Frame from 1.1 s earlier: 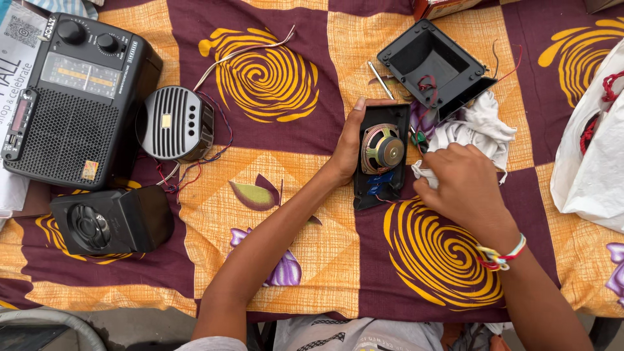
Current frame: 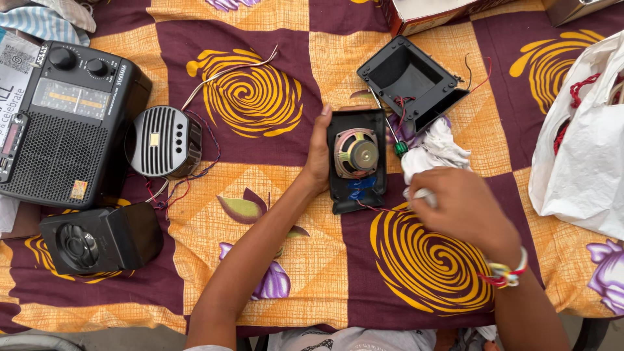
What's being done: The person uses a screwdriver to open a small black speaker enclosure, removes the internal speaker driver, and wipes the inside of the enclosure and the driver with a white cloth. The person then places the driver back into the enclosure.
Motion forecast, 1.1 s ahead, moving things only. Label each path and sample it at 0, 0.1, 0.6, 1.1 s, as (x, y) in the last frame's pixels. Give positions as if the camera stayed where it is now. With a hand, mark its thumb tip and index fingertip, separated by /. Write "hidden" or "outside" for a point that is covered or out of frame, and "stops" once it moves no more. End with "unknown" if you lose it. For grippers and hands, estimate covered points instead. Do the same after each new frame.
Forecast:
black speaker panel with driver: (357, 158) (348, 153) (306, 128) (311, 125)
white cloth: (436, 158) (465, 157) (593, 145) (593, 145)
hollow black speaker enclosure shell: (410, 83) (410, 83) (418, 85) (487, 87)
left hand: (327, 104)/(376, 115) (312, 98)/(366, 107) (254, 87)/(302, 73) (263, 80)/(306, 73)
right hand: (413, 200)/(414, 195) (473, 159)/(478, 159) (418, 116)/(446, 87) (472, 127)/(510, 83)

